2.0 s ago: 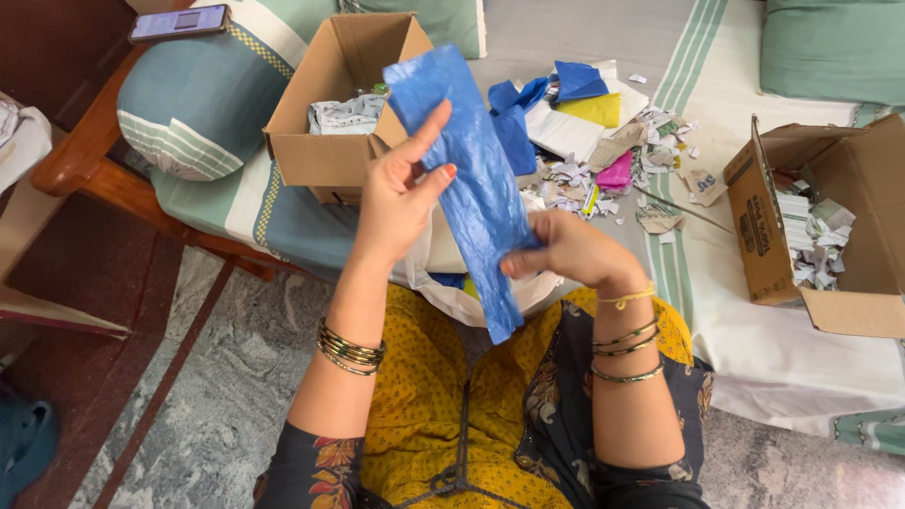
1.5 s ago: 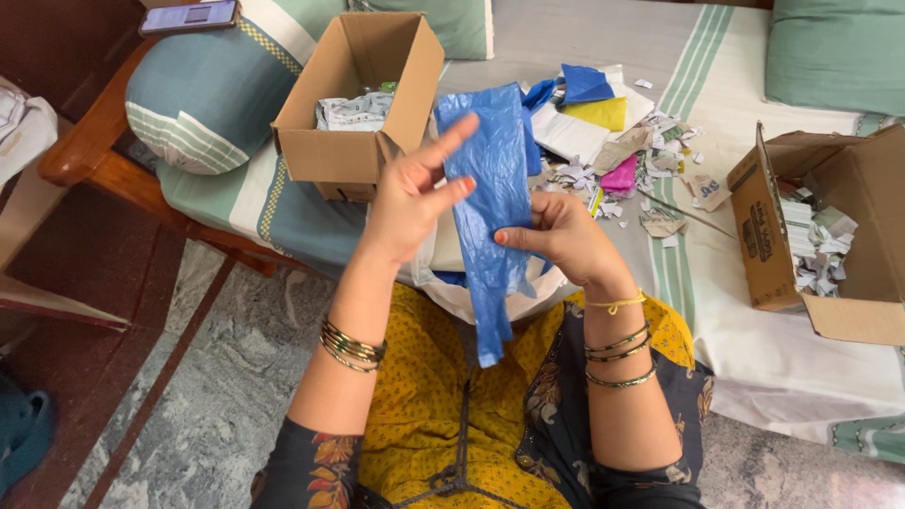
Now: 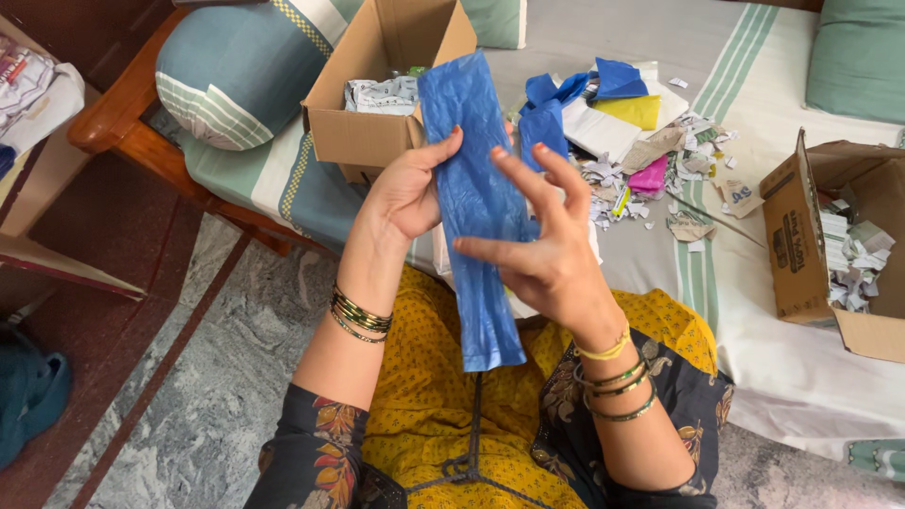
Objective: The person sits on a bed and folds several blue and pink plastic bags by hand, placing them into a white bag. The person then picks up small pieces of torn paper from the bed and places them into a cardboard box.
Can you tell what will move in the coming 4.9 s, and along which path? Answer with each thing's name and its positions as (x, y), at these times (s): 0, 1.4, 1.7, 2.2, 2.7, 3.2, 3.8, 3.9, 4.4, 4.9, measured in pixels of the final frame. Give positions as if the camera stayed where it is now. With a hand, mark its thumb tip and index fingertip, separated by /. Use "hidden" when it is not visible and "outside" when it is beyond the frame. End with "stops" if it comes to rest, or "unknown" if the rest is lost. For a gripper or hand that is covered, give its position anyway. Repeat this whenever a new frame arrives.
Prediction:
blue plastic bag: (472, 198) (504, 149) (495, 153) (484, 168) (507, 181) (520, 197) (522, 193) (518, 187) (524, 173) (528, 176)
left hand: (456, 127)/(493, 125) (509, 186)/(516, 167) (498, 178)/(506, 167) (482, 171)/(501, 161) (494, 184)/(515, 178) (515, 200)/(533, 195) (520, 214)/(527, 193) (517, 215)/(525, 194) (509, 211)/(523, 187) (507, 206)/(530, 197)
right hand: (506, 266)/(464, 242) (500, 216)/(517, 221) (499, 217)/(523, 233) (570, 189)/(568, 173) (560, 252)/(521, 228) (570, 247)/(524, 215) (530, 249)/(530, 226) (534, 245)/(540, 226) (528, 220)/(533, 201) (531, 204)/(544, 191)

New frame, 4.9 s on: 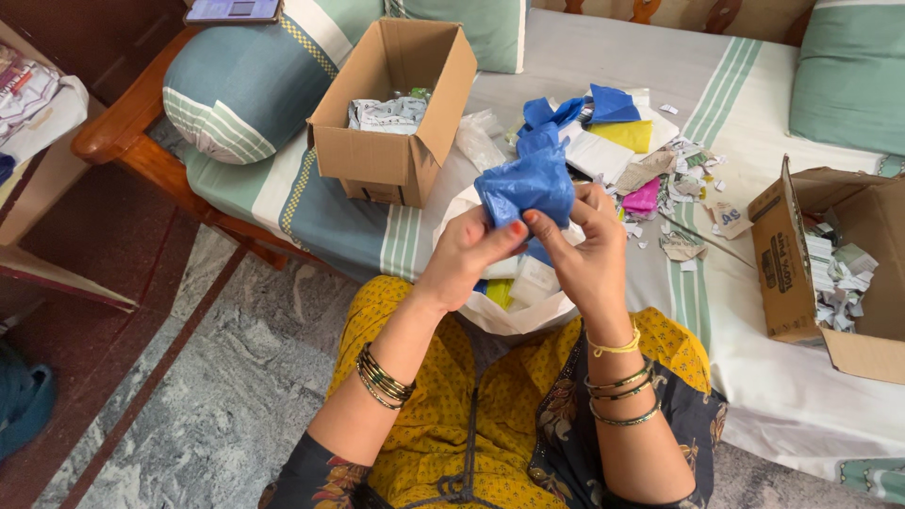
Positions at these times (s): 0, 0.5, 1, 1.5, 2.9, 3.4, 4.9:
blue plastic bag: (525, 191) (527, 207) (527, 222) (526, 233) (530, 228) (538, 219) (491, 221)
left hand: (504, 220)/(526, 211) (521, 237)/(527, 232) (519, 240)/(529, 229) (522, 233)/(531, 235) (516, 247)/(520, 198) (469, 256)/(471, 229) (449, 243)/(460, 207)
right hand: (527, 218)/(540, 206) (540, 226)/(551, 199) (544, 228)/(559, 218) (544, 219)/(550, 215) (545, 222)/(563, 184) (565, 216)/(572, 193) (459, 270)/(458, 226)

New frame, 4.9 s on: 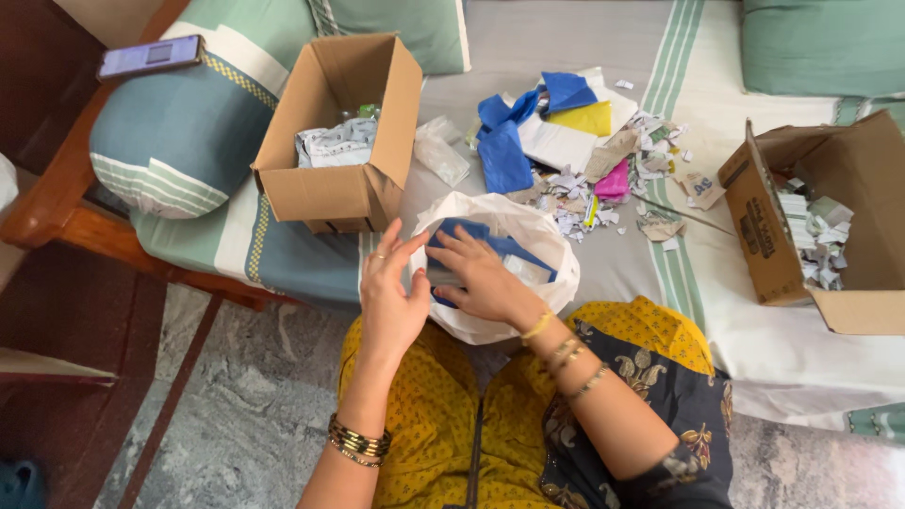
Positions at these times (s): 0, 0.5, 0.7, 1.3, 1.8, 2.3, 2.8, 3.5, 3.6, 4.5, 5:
blue plastic bag: (503, 158) (503, 158) (499, 155) (512, 139) (546, 186) (519, 212) (513, 216) (521, 234) (513, 241) (525, 238) (526, 261)
left hand: (421, 270)/(425, 232) (535, 168)/(533, 140) (565, 166)/(539, 142) (533, 165)/(526, 159) (522, 213)/(504, 192) (502, 223)/(504, 209) (491, 226)/(502, 207) (523, 221)/(508, 208) (509, 212)/(504, 206) (522, 233)/(498, 197) (514, 247)/(522, 209)
right hand: (438, 294)/(428, 249) (598, 175)/(593, 173) (600, 176)/(597, 172) (602, 168)/(599, 169) (554, 197)/(559, 167) (570, 184)/(569, 171) (562, 205)/(547, 196) (538, 212)/(546, 196) (530, 217)/(539, 198) (544, 213)/(553, 185) (546, 219)/(562, 189)

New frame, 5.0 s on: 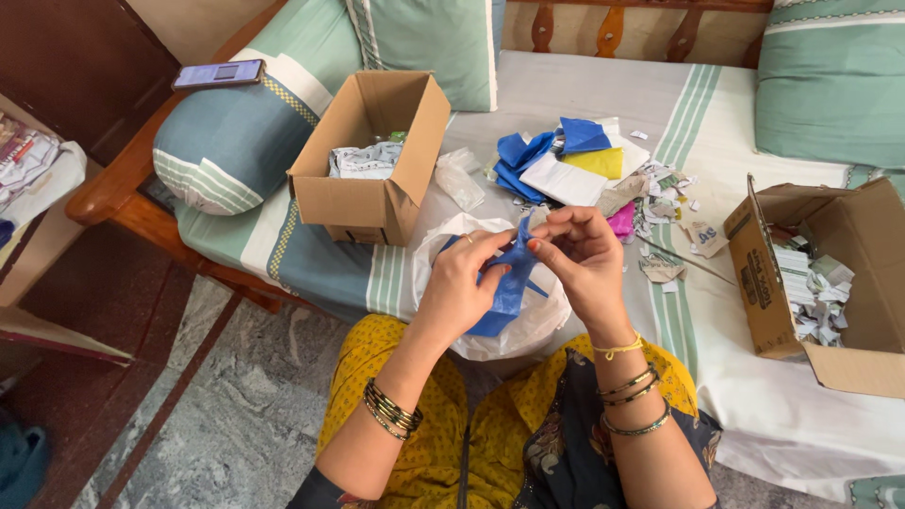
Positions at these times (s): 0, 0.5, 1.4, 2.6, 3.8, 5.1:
blue plastic bag: (509, 277) (515, 281) (519, 258) (503, 253) (491, 246) (482, 260)
left hand: (504, 267)/(514, 233) (504, 274)/(512, 243) (510, 276)/(502, 268) (455, 217)/(443, 206) (489, 269)/(494, 242) (482, 258)/(460, 209)
right hand: (537, 245)/(554, 219) (552, 247)/(565, 192) (555, 232)/(575, 198) (543, 238)/(553, 227) (507, 257)/(533, 223) (506, 263)/(510, 244)

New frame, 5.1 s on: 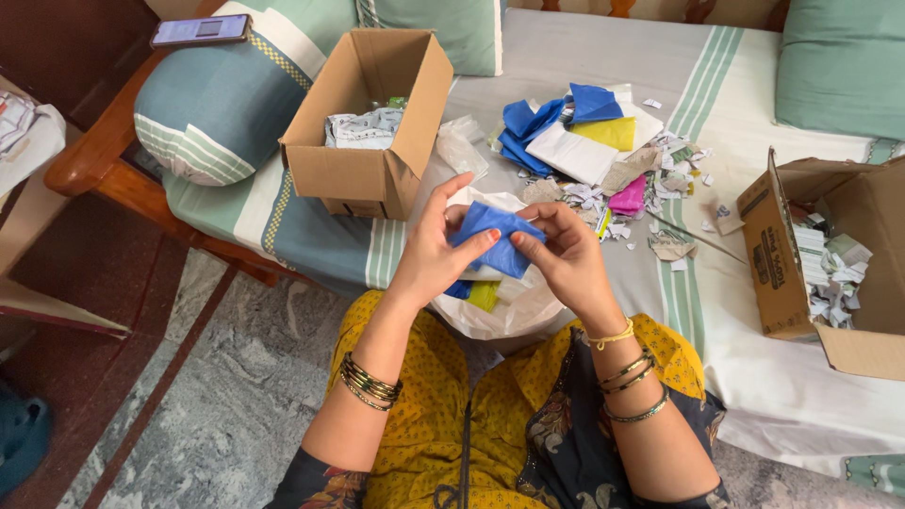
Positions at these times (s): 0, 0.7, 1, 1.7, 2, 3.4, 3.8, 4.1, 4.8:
blue plastic bag: (496, 238) (503, 245) (525, 262) (531, 250) (515, 248) (539, 260) stops
pink plastic bag: (628, 195) (628, 195) (628, 195) (628, 195) (628, 195) (652, 160) (630, 159) (637, 155) (565, 179)
left hand: (493, 234)/(470, 180) (508, 251)/(503, 226) (523, 272)/(515, 244) (529, 264)/(533, 253) (546, 286)/(544, 284) (510, 236)/(518, 226) (567, 222)/(576, 191) (582, 222)/(602, 188) (539, 173)/(559, 166)
right hand: (518, 239)/(522, 218) (543, 258)/(603, 194) (566, 247)/(577, 209) (551, 230)/(560, 213) (539, 238)/(541, 220) (671, 178)/(673, 182) (657, 180)/(672, 173) (635, 187)/(662, 168) (591, 185)/(592, 181)

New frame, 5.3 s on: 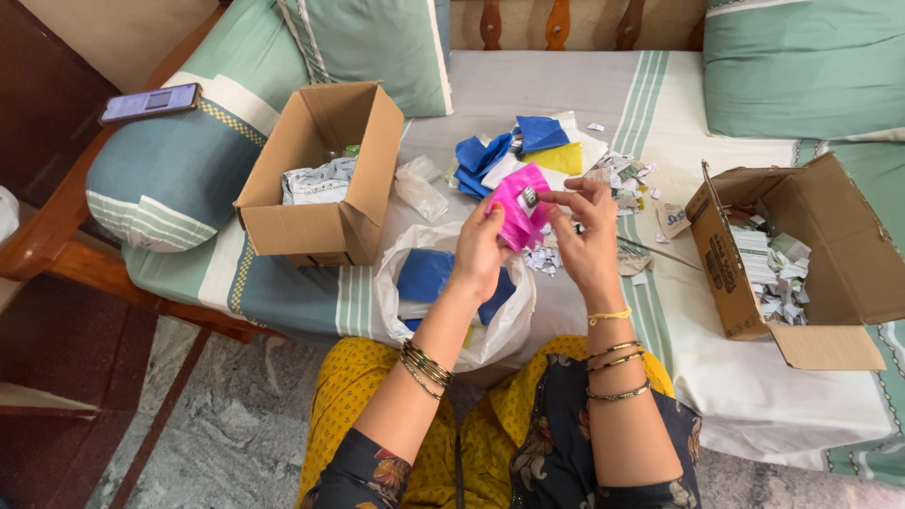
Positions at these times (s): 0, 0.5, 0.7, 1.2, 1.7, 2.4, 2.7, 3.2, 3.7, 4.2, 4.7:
pink plastic bag: (522, 206) (523, 210) (501, 228) (445, 258) (482, 290) (464, 283) (460, 280) (461, 275) (461, 275) (461, 275) hidden
folded white plastic bag: (509, 168) (509, 168) (509, 168) (509, 168) (509, 168) (509, 168) (509, 168) (509, 168) (520, 164) (548, 135) (522, 170)
left hand: (498, 204)/(514, 187) (490, 204)/(510, 190) (464, 209)/(491, 206) (439, 249)/(445, 240) (489, 281)/(467, 261) (468, 293)/(467, 279) (460, 284)/(461, 271) (443, 243)/(446, 237) (435, 251)/(437, 243) (430, 250)/(435, 244) (465, 239)/(495, 239)
right hand: (548, 212)/(548, 200) (551, 210)/(563, 185) (524, 224)/(525, 214) (477, 246)/(471, 238) (544, 230)/(543, 228) (504, 268)/(508, 255) (574, 243)/(573, 241) (540, 215)/(552, 189) (536, 211)/(544, 182) (582, 171)/(587, 177) (554, 200)/(561, 180)

